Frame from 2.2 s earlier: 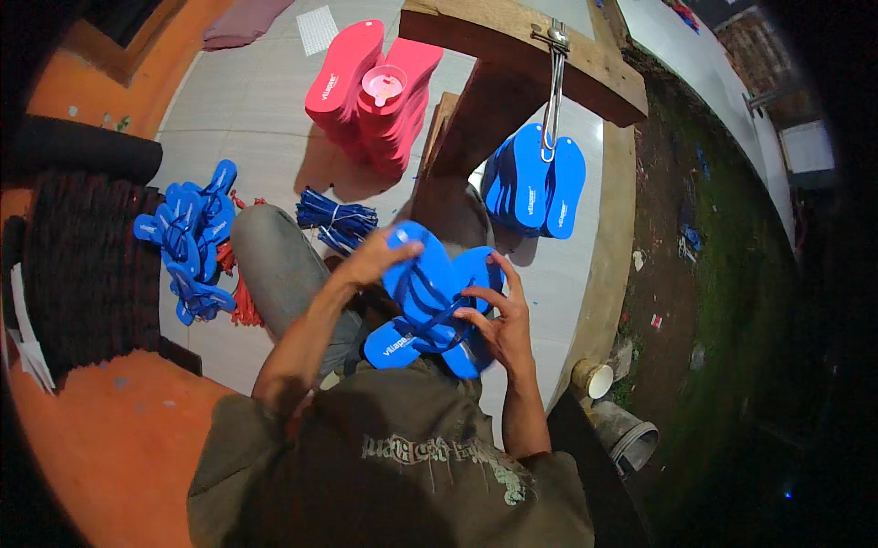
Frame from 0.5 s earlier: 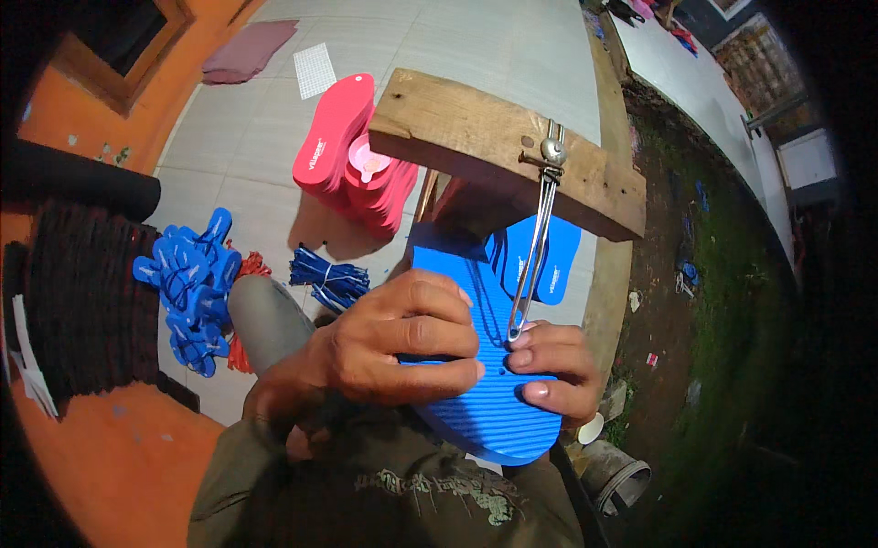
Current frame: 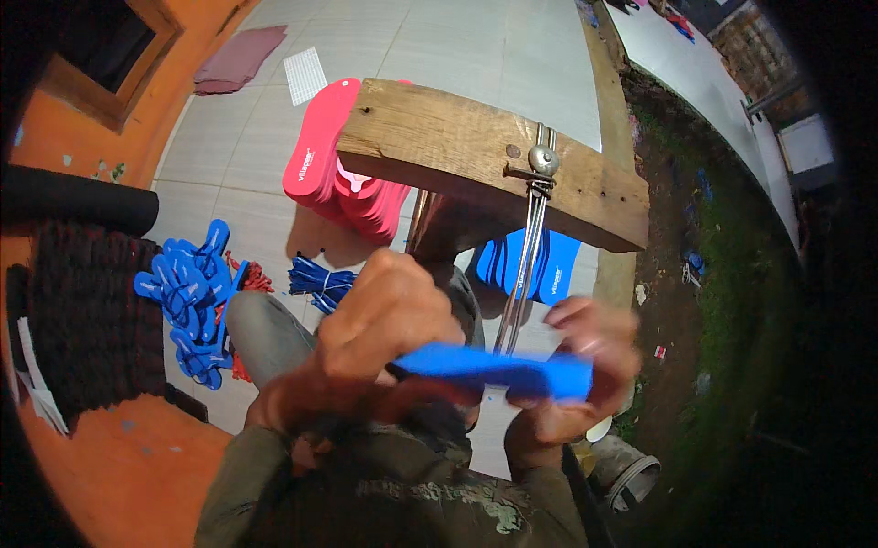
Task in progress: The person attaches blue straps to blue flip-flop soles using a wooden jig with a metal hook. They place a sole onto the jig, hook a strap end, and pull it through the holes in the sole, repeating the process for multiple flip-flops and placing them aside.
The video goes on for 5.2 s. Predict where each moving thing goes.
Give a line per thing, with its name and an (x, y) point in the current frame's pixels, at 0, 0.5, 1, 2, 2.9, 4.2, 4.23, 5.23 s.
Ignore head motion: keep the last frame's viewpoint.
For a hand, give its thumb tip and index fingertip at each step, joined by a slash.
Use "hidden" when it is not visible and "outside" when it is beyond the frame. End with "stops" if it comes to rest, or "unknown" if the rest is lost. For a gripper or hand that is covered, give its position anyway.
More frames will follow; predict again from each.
blue flip-flop sole: (487, 371) (483, 94) stops
blue flip-flop sole: (558, 269) (560, 243) (481, 367) (483, 366) (518, 154) stops
left hand: (464, 356)/(452, 321) (324, 258)/(297, 250) (446, 346)/(441, 332) (474, 392)/(481, 374) (337, 198)/(331, 210) (327, 270)/(327, 266) (323, 267)/(323, 264) (230, 214)/(246, 222)
right hand: (506, 395)/(569, 336) (552, 247)/(586, 244) (473, 396)/(516, 358) (510, 407)/(537, 399) (509, 277)/(547, 261) (459, 284)/(464, 280) (455, 282)/(460, 279) (322, 353)/(332, 340)

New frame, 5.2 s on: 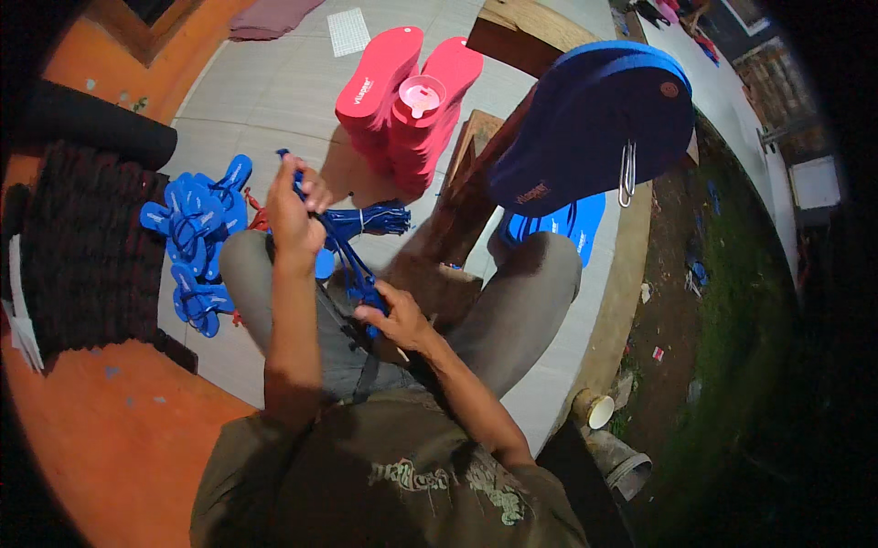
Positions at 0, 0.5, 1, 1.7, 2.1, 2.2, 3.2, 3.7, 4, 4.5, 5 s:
blue flip-flop strap: (350, 260) (410, 279) (401, 302) (450, 304) (623, 434) (567, 401) (480, 274) (456, 299) (457, 296) (454, 301) (461, 325)
blue flip-flop strap: hidden hidden hidden (431, 309) (224, 356) (278, 352) (383, 366) stops
left hand: (280, 156)/(296, 167) (361, 197)/(362, 207) (409, 265)/(420, 276) (443, 314)/(447, 288) (247, 308)/(258, 313) (323, 313)/(325, 303) (448, 300)/(445, 302) (440, 292)/(446, 307) (438, 289)/(443, 304) (436, 287)/(444, 302) (444, 335)/(439, 320)
right hand: (358, 316)/(367, 305) (438, 244)/(424, 237) (440, 282)/(452, 248) (463, 310)/(465, 303) (633, 375)/(630, 376) (599, 334)/(590, 332) (481, 294)/(475, 298) (485, 288)/(462, 300) (483, 285)/(462, 293) (484, 283)/(462, 290) (461, 300)/(460, 304)

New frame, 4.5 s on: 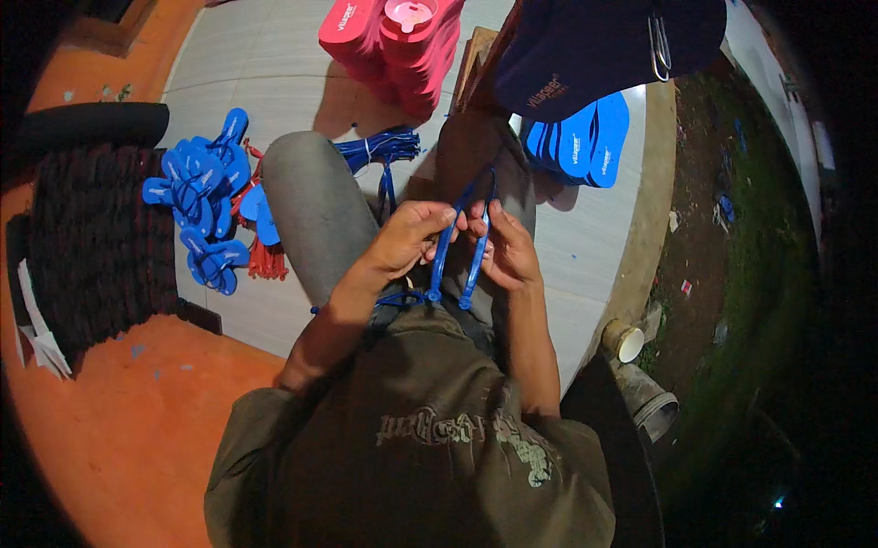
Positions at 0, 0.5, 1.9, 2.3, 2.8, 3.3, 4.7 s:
blue flip-flop strap: (469, 223) (479, 251) (472, 225) (465, 216) (470, 213) (484, 215) (654, 141)
left hand: (448, 209)/(458, 226) (460, 262)/(455, 246) (469, 210)/(460, 220) (446, 205)/(457, 218) (448, 206)/(459, 221) (469, 228)/(461, 225) (441, 295)/(432, 257)
right hand: (501, 202)/(477, 211) (477, 223)/(477, 227) (470, 226)/(461, 226) (484, 223)/(470, 223) unknown

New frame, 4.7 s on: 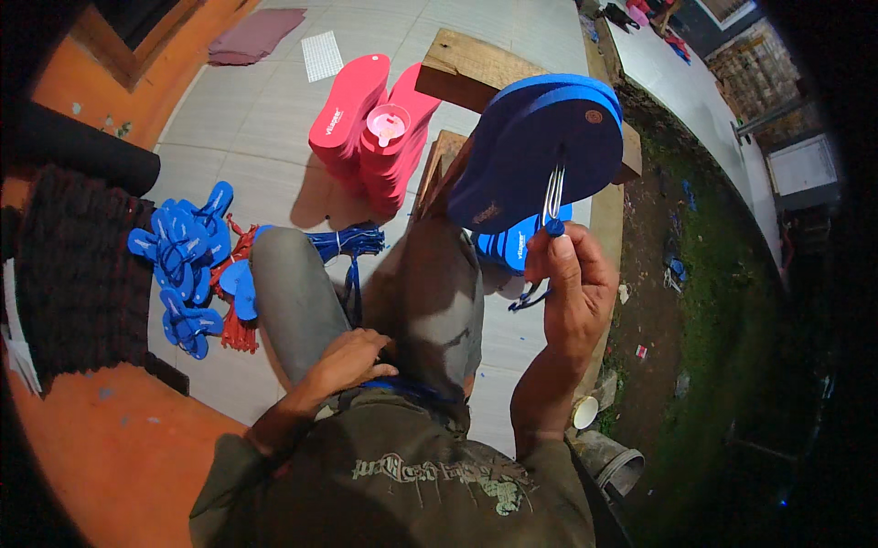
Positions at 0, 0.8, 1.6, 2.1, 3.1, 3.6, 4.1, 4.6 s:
blue flip-flop sole: (540, 162) (541, 163) (540, 193) (579, 168) (416, 235) (500, 255) (503, 226) (527, 103)
blue flip-flop strap: (539, 267) (552, 257) (552, 257) (590, 201) hidden hidden hidden (441, 192)
left hand: (399, 375)/(392, 343) (409, 354)/(402, 326) (573, 130)/(551, 126) (605, 124)/(568, 116) (391, 238)/(376, 178) (523, 234)/(537, 206) (537, 184)/(543, 162) (455, 135)/(411, 127)
right hand: (556, 237)/(531, 237) (602, 175)/(623, 151) (585, 161)/(581, 151) (596, 154)/(600, 140) (463, 258)/(490, 202) (552, 248)/(546, 215) (557, 212)/(563, 187) (496, 188)/(492, 194)

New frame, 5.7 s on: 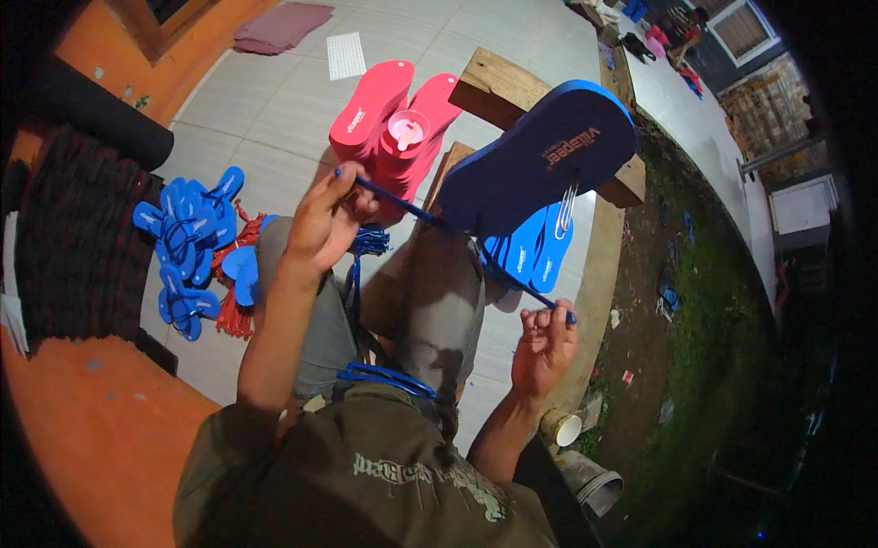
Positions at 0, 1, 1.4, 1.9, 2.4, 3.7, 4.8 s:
blue flip-flop sole: (535, 162) (548, 165) (550, 168) (542, 170) (532, 165) (499, 294) (560, 299)
blue flip-flop strap: (460, 233) (514, 248) (538, 240) (526, 243) (525, 262) hidden hidden
left hand: (344, 164)/(358, 170) (633, 164)/(589, 115) (615, 143)/(588, 122) (600, 131)/(575, 121) (606, 123)/(563, 111) (530, 291)/(531, 247) (586, 200)/(569, 172)
right hand: (563, 315)/(560, 301) (568, 250)/(534, 245) (562, 245)/(527, 251) (561, 239)/(531, 249) (583, 218)/(564, 220) (506, 313)/(534, 282) (617, 218)/(633, 199)

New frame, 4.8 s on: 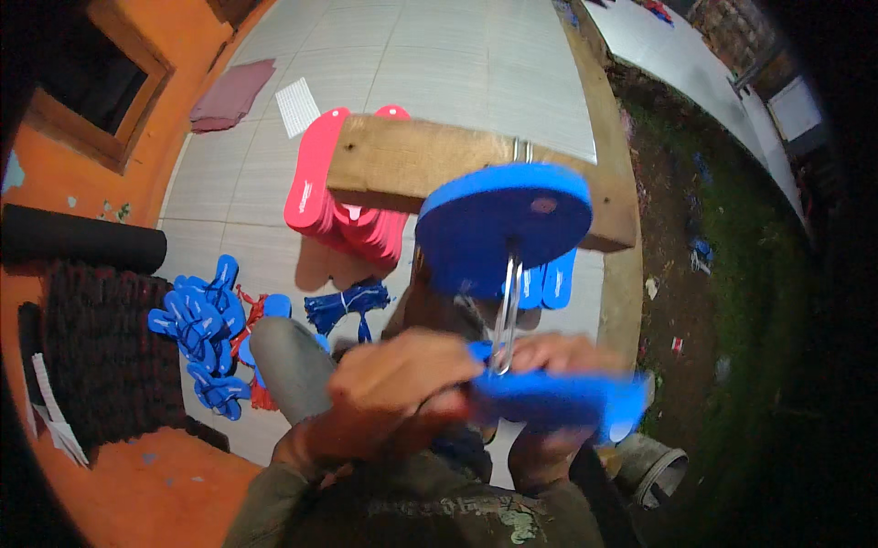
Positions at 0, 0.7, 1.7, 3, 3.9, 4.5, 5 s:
blue flip-flop sole: (528, 395) (507, 403) (518, 262) (523, 304) (445, 371) (353, 354) (397, 372)
blue flip-flop strap: hidden hidden (383, 352) hidden (437, 377) (358, 357) (397, 370)
blue flip-flop strap: (404, 450) (404, 450) (404, 450) (404, 450) (404, 450) (409, 438) (458, 428)
left hand: (486, 392)/(472, 352) (459, 430)/(465, 399) (325, 355)/(337, 349) (510, 262)/(500, 210) (365, 386)/(365, 348) (330, 352)/(320, 329) (385, 335)/(384, 324)
right hand: (531, 393)/(558, 358) (504, 432)/(532, 430) (508, 257)/(547, 224) (512, 291)/(539, 248) (514, 362)/(509, 334) (431, 443)/(432, 435) (450, 428)/(451, 414)

